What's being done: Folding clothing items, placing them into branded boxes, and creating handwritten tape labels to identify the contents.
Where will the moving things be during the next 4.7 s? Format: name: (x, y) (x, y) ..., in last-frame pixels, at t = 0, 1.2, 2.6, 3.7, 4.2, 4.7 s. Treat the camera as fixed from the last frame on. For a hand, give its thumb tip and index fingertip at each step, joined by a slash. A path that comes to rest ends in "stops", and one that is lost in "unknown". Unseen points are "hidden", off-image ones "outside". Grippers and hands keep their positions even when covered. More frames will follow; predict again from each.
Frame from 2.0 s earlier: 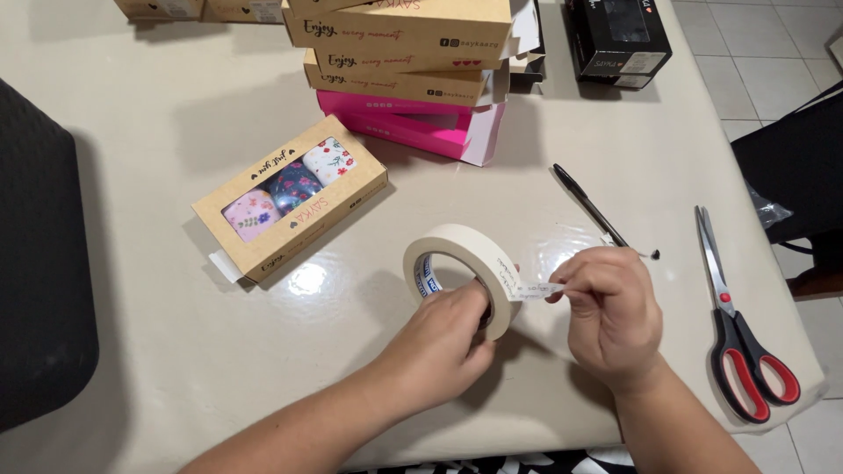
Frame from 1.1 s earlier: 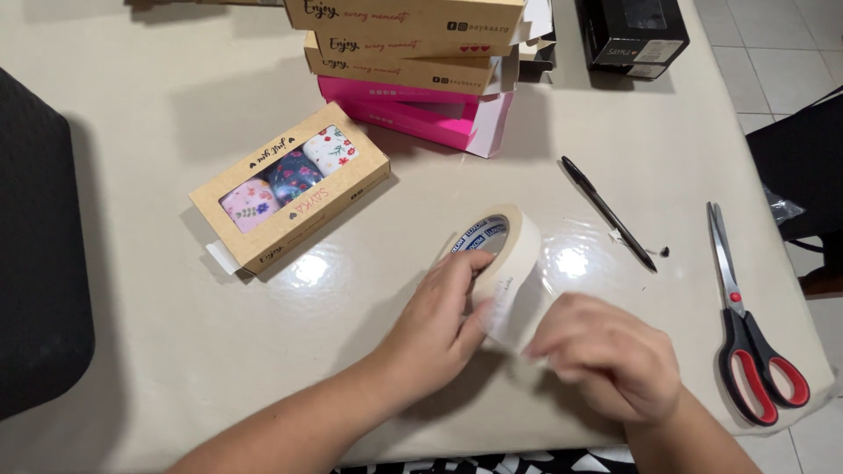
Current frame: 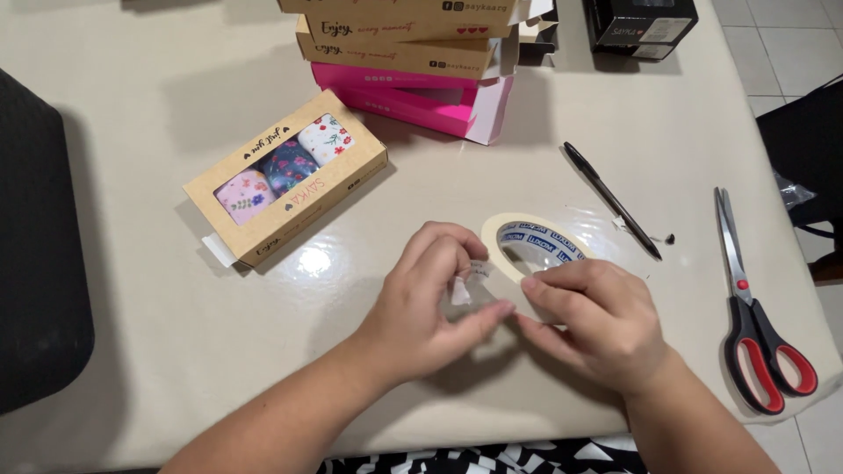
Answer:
masking tape roll: (535, 263) (520, 256) (528, 257) (525, 253) (531, 244) (675, 156)
handwritten tape label: (470, 280) (460, 272) (462, 260) (464, 258) (444, 235) (452, 236)
left hand: (506, 306)/(456, 289) (459, 274)/(467, 265) (473, 259)/(475, 258) (471, 266)/(479, 252) (450, 244)/(457, 221) (442, 261)/(475, 213)
right hand: (519, 308)/(532, 288) (477, 290)/(477, 244) (491, 277)/(503, 287) (493, 275)/(504, 285) (522, 272)/(512, 264) (652, 178)/(656, 177)

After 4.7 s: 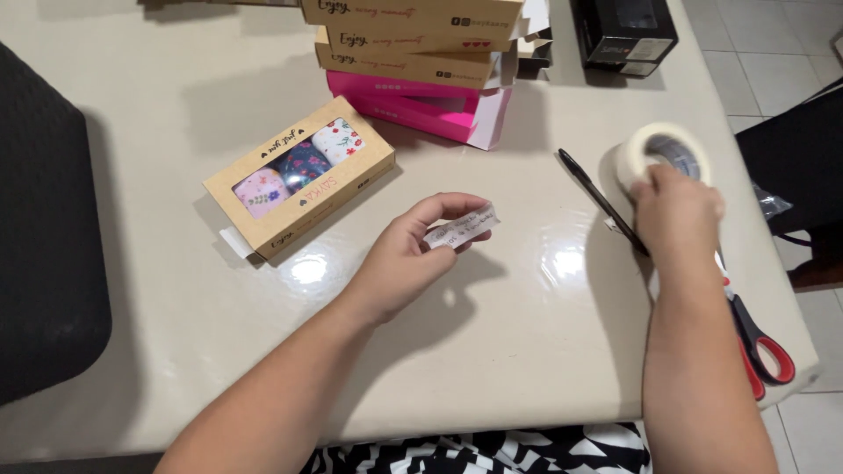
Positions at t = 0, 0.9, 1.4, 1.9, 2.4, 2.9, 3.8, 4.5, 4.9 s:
kraft window box with floral garments: (300, 179) (300, 179) (373, 203) (491, 234) (468, 248) (463, 250) (485, 247) stops
handwritten tape label: (461, 228) (542, 213) (560, 212) (580, 162) (488, 209) (469, 227) (473, 232) (461, 229) (457, 234)
left hand: (451, 251)/(482, 207) (331, 222)/(270, 125) (344, 263)/(318, 165) (439, 237)/(430, 221) (449, 245)/(439, 206) (405, 215)/(416, 239) (445, 247)/(473, 215) (410, 223)/(420, 247) (413, 236)/(418, 253)
right hand: (642, 183)/(646, 183) (552, 211)/(557, 204) (545, 231)/(560, 209) (549, 240)/(597, 168) (516, 207)/(515, 208) (503, 226)/(511, 156) (495, 223)/(517, 222) (497, 220)/(517, 215) (495, 227)/(511, 222)

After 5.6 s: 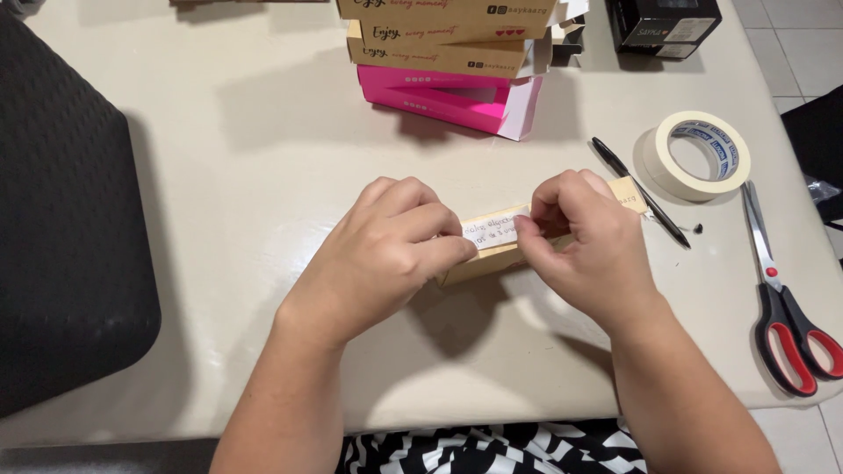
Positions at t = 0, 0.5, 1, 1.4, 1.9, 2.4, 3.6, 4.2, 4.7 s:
kraft window box with floral garments: (520, 241) (522, 241) (522, 238) (521, 238) (523, 238) (523, 239) (529, 238) (521, 194) (487, 207)
handwritten tape label: (491, 230) (492, 231) (490, 232) (491, 233) (488, 235) (488, 234) (496, 234) (524, 179) hidden
left hand: (443, 238)/(452, 253) (451, 242)/(459, 259) (465, 277)/(466, 258) (467, 289)/(452, 262) (466, 290)/(453, 258) (465, 287)/(454, 256) (469, 293)/(442, 265) (446, 252)/(433, 168) (471, 246)/(441, 159)
right hand: (527, 220)/(542, 219) (529, 221)/(542, 223) (526, 219)/(542, 221) (528, 220)/(544, 222) (528, 222)/(534, 224) (530, 224)/(535, 224) (557, 244)/(536, 218) (593, 202)/(572, 173) (564, 233)/(590, 138)

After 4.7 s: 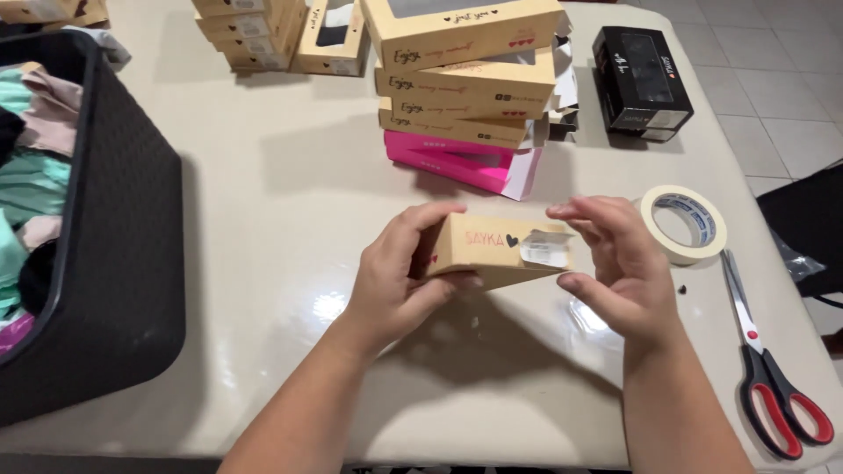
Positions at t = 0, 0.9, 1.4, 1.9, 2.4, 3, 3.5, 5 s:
masking tape roll: (678, 225) (678, 225) (678, 225) (678, 225) (678, 225) (678, 225) (683, 209) (524, 351)
kraft window box with floral garments: (490, 248) (514, 291) (492, 261) (488, 235) (500, 259) (461, 238) (411, 230) (392, 213)
left hand: (475, 280)/(454, 206) (513, 304)/(532, 307) (499, 290)/(514, 296) (504, 284)/(518, 298) (513, 302)/(542, 310) (482, 273)/(506, 269) (415, 209)/(402, 179) (495, 317)/(541, 300)
right hand: (556, 276)/(577, 198) (587, 278)/(595, 265) (587, 285)/(579, 290) (579, 293)/(568, 300) (564, 290)/(591, 279) (687, 264)/(690, 232) (693, 234)/(688, 222) (568, 349)/(561, 337)

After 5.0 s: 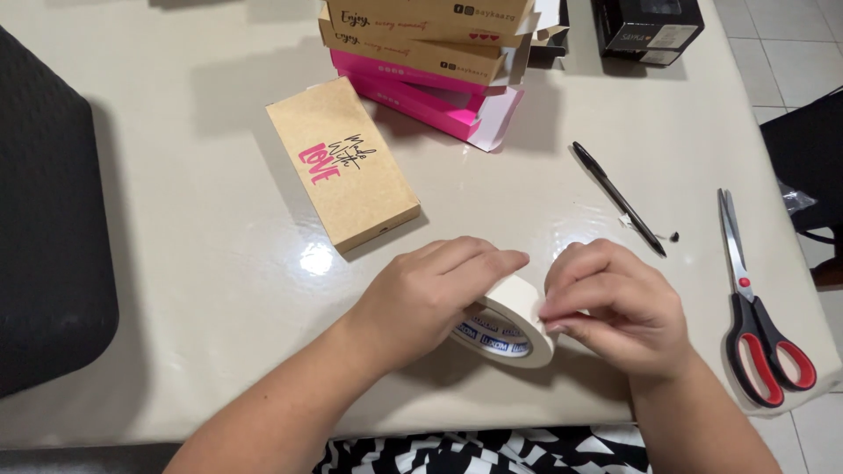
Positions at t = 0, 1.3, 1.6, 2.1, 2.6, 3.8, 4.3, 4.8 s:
masking tape roll: (501, 323) (517, 269) (471, 264) (455, 251) (455, 252) (447, 243) (227, 115) (198, 202)
small blank piece of masking tape: hidden hidden hidden hidden hidden (484, 279) (566, 238) (529, 228)
left hand: (468, 284)/(520, 264) (512, 318)/(518, 250) (518, 304)/(511, 260) (492, 293)/(478, 276) (495, 279)/(482, 278) (470, 261)/(461, 271) (200, 139)/(227, 144) (284, 143)/(282, 141)
right hand: (551, 321)/(543, 308) (556, 264)/(561, 226) (540, 268)/(539, 268) (514, 289)/(507, 278) (512, 289)/(520, 260) (499, 288)/(490, 284) (575, 236)/(590, 230) (546, 222)/(550, 219)

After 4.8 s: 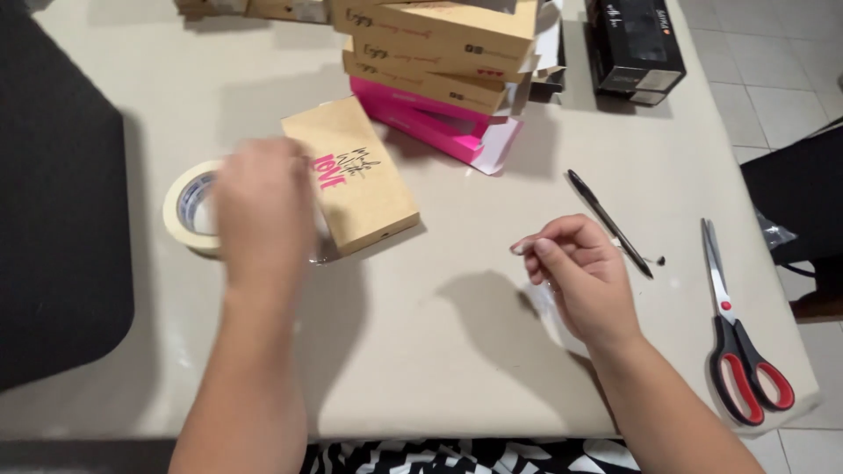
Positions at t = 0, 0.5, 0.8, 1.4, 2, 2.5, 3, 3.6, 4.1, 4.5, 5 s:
kraft window box with floral garments: (353, 174) (353, 174) (353, 174) (353, 174) (353, 174) (353, 174) (353, 174) (353, 174) (353, 174) (358, 181) (413, 225)
small blank piece of masking tape: (522, 246) (511, 278) (503, 278) (494, 265) (501, 285) (501, 281) (501, 285) (500, 283) (543, 239) (494, 246) (475, 288)
left hand: (300, 159)/(298, 157) (498, 282)/(502, 284) (498, 286)/(491, 283) (487, 273)/(484, 267) (499, 288)/(514, 265) (501, 289)/(504, 268) (501, 288)/(501, 276) (497, 292)/(496, 275) (323, 156)/(287, 124) (345, 151)/(289, 111) (368, 163)/(328, 131)
right hand: (538, 241)/(541, 238) (513, 277)/(508, 274) (511, 276)/(506, 270) (519, 283)/(505, 267) (517, 286)/(514, 280) (515, 283)/(512, 279) (511, 289)/(505, 283) (512, 289)/(515, 281) (548, 241)/(545, 236) (500, 252)/(502, 247) (487, 286)/(485, 288)

